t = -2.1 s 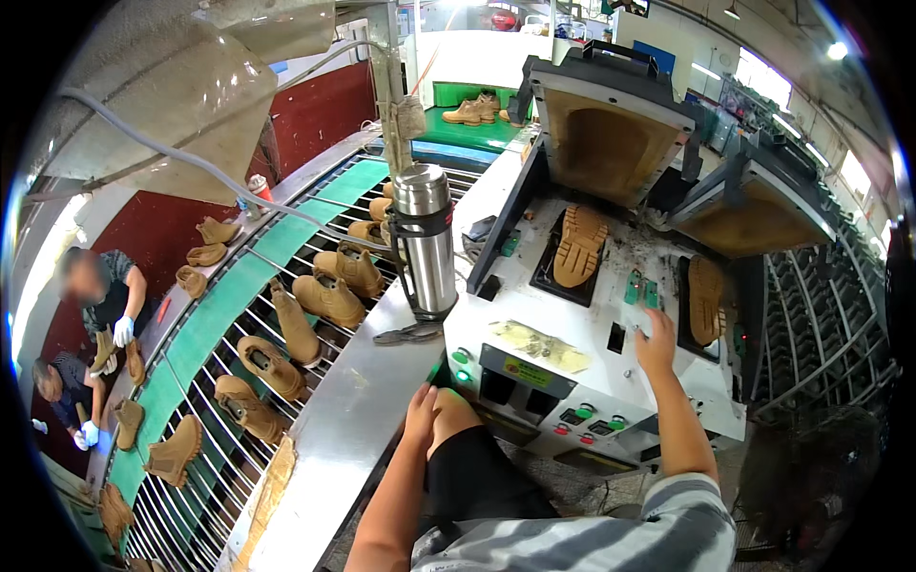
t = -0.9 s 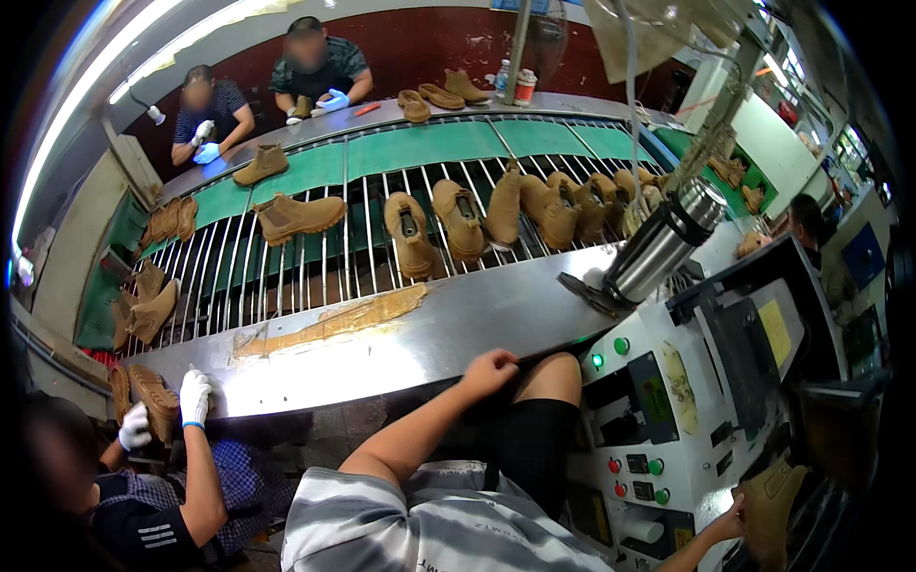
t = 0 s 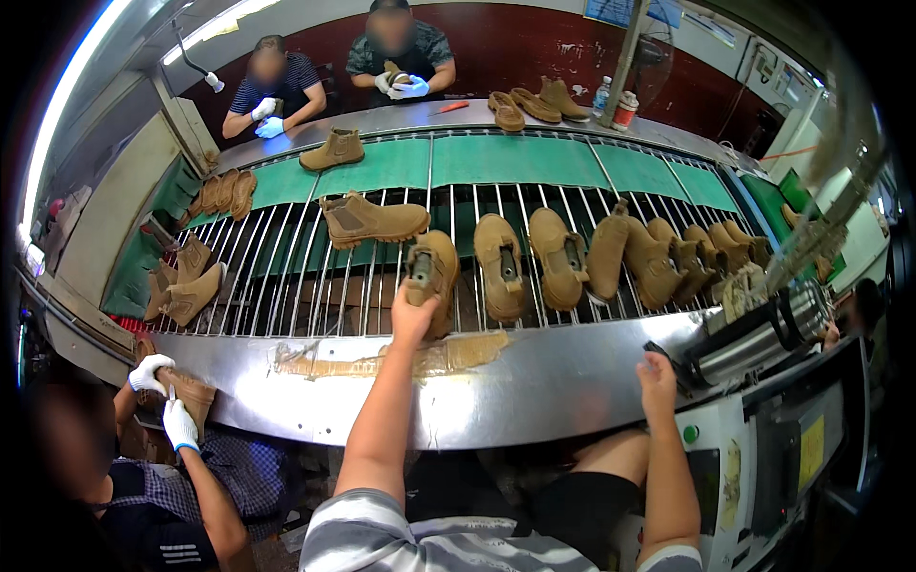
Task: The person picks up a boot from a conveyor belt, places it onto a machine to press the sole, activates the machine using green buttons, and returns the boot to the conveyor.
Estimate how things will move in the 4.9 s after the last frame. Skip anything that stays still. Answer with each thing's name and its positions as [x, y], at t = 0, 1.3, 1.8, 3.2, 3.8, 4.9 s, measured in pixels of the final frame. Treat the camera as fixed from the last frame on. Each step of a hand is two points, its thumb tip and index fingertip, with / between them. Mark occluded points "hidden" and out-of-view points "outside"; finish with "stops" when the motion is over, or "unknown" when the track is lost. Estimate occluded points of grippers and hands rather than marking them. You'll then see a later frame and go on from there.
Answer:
tan ankle boot: [431, 275] [435, 269] [439, 277] [465, 291] stops
tan ankle boot: [372, 220] [372, 220] [376, 225] [585, 449] [668, 513] [718, 545]
tan ankle boot: [607, 250] [468, 172] [426, 183] stops
left hand: [434, 297]/[418, 287] [455, 315]/[425, 284] [460, 316]/[431, 284] [566, 425]/[616, 415] [635, 504]/[628, 504] [655, 528]/[668, 514]
right hand: [638, 368]/[644, 357] [454, 114]/[453, 110] [362, 240]/[352, 208] [655, 479]/[658, 451] [680, 516]/[664, 492] outside/[739, 565]

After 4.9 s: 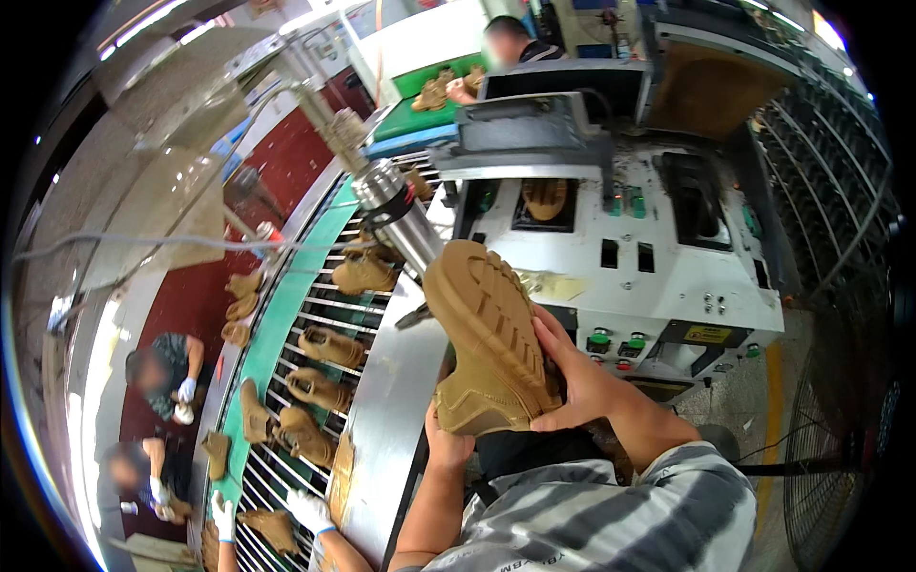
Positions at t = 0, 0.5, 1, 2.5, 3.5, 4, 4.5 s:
tan ankle boot: [544, 197] [544, 197] [544, 197] [544, 197] [565, 158] [498, 254] [293, 493]
tan ankle boot: [487, 340] [694, 270] [704, 171] [693, 201] hidden hidden hidden
left hand: [456, 393]/[459, 373] [605, 377]/[617, 367] [568, 394]/[568, 392] [426, 425]/[428, 426] [396, 461]/[400, 463] [418, 441]/[392, 419] [298, 520]/[299, 509]
right hand: [533, 426]/[531, 313] [719, 307]/[727, 255] [707, 162]/[720, 137] [562, 307]/[564, 284] [561, 148]/[574, 135] [511, 299]/[495, 282] [323, 500]/[340, 507]

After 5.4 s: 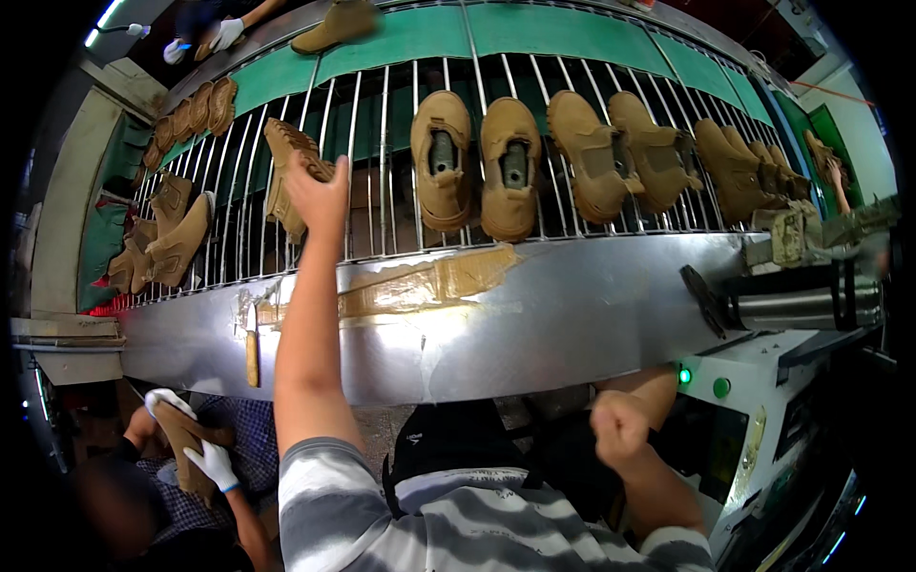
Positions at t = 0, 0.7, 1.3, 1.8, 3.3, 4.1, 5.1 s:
tan ankle boot: [293, 174] [314, 219] [586, 504] [601, 523] [688, 506] [828, 449] [818, 417]
left hand: [345, 159]/[297, 152] [290, 221]/[310, 202] [578, 535]/[591, 467] [510, 512]/[522, 507] [623, 529]/[644, 498] [568, 377]/[576, 379] [526, 341]/[533, 345]
right hand: [590, 410]/[599, 428] [635, 396]/[636, 405] [564, 528]/[632, 449] [656, 512]/[622, 473] [682, 540]/[711, 482] [838, 450]/[848, 448] [817, 402]/[818, 417]

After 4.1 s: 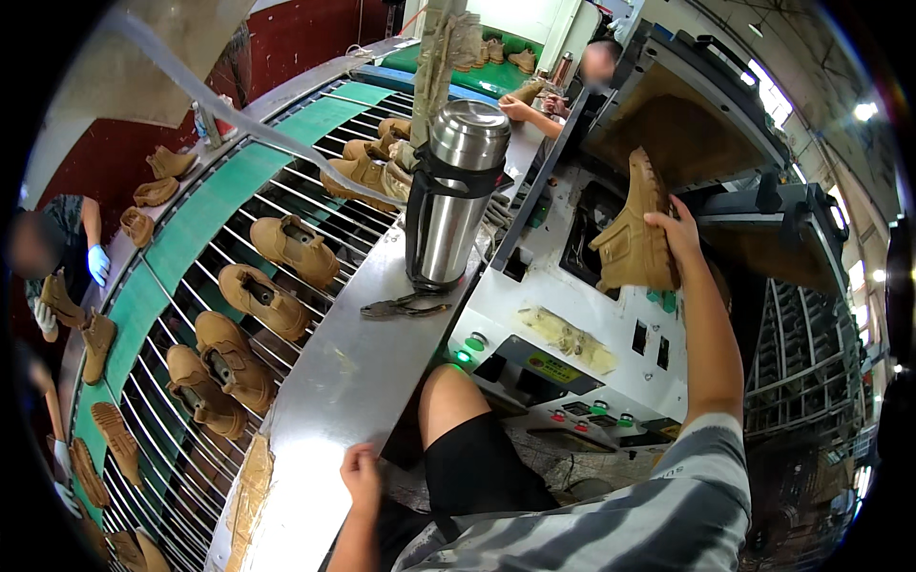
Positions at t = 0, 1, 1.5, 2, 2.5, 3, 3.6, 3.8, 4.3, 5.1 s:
tan ankle boot: [712, 305] [712, 305] [712, 305] [712, 305] [712, 305] [713, 304] [714, 296] [739, 321] [640, 400] [184, 442]
tan ankle boot: [637, 229] [603, 224] [609, 227] [610, 227] [613, 228] [613, 228] hidden hidden hidden hidden
left hand: [365, 451]/[372, 446] [328, 455]/[334, 453] [328, 453]/[334, 450] [328, 454]/[333, 452] [352, 433]/[344, 417] [422, 375]/[437, 368] [314, 462]/[315, 464] [332, 462]/[332, 462] [477, 507]/[477, 446] [196, 453]/[187, 455]
right hand: [646, 217]/[662, 196] [585, 220]/[609, 220] [586, 239]/[605, 232] [584, 243]/[602, 234] [635, 296]/[648, 278] [715, 344]/[731, 334] [716, 319]/[741, 310] [712, 346]/[743, 348] [613, 436]/[635, 401] [455, 425]/[458, 398]

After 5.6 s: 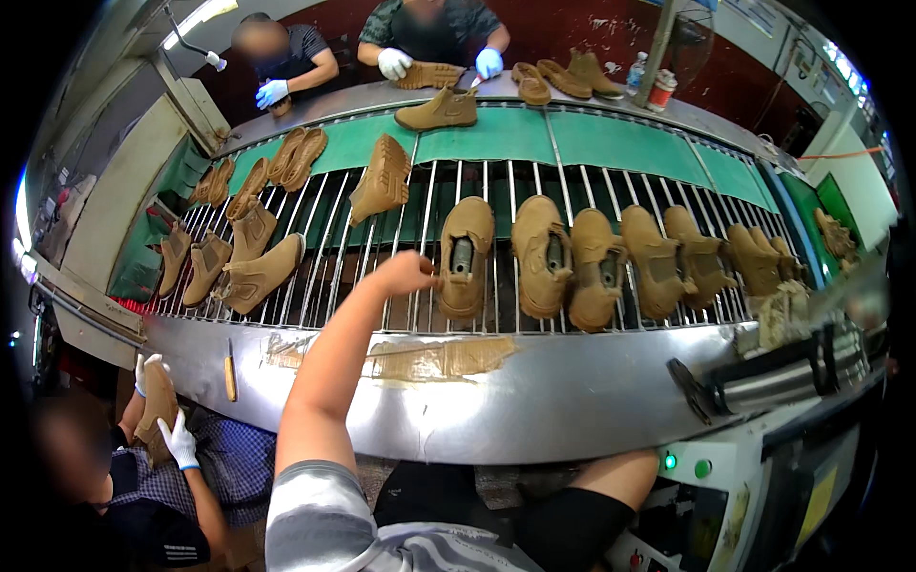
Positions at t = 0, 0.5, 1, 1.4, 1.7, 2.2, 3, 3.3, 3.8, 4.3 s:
tan ankle boot: [381, 179] [378, 173] [374, 217] [442, 470] [567, 569] outside outside outside hidden hidden
left hand: [437, 285]/[434, 263] [401, 195]/[393, 170] [378, 198]/[372, 199] [373, 475]/[412, 455] [490, 543]/[540, 542] outside outside outside [639, 503]/[640, 503] [581, 406]/[578, 403]
right hand: [619, 479]/[611, 476] [602, 488]/[597, 489] [601, 513]/[597, 511] [621, 533]/[623, 527] [607, 562]/[631, 525] outside outside outside unknown

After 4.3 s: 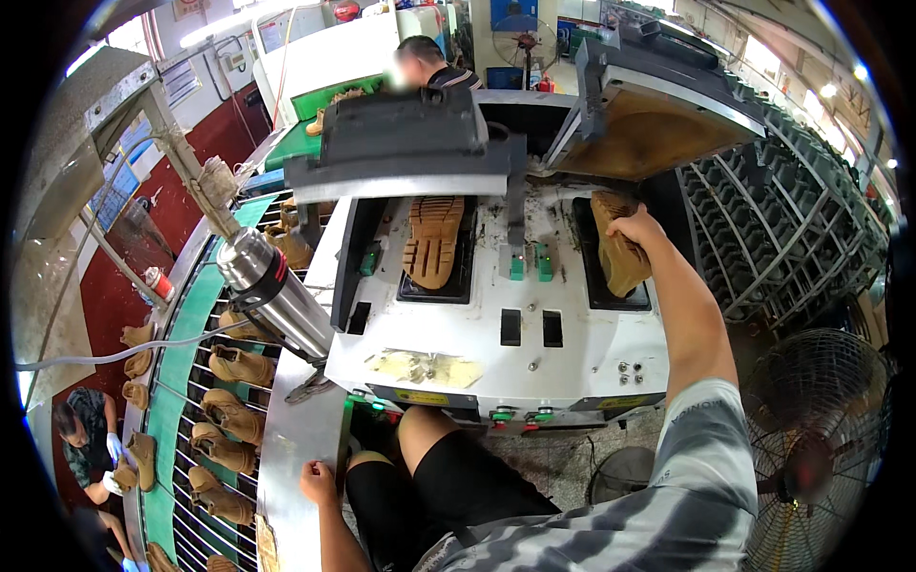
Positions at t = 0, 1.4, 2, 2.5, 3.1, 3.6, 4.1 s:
tan ankle boot: [620, 243] [609, 279] hidden hidden hidden hidden hidden
tan ankle boot: [432, 240] [432, 240] [439, 233] [487, 259] [224, 543] [217, 531] [220, 527]
left hand: [317, 463]/[317, 463] [361, 435]/[364, 438] [319, 458]/[326, 467] [321, 449]/[327, 457] outside/[245, 554] [229, 528]/[221, 537] outside
right hand: [612, 231]/[644, 206] [461, 428]/[461, 425] [420, 226]/[454, 195] [450, 305]/[491, 268] [310, 546]/[293, 524] [423, 472]/[419, 465] [434, 458]/[434, 453]

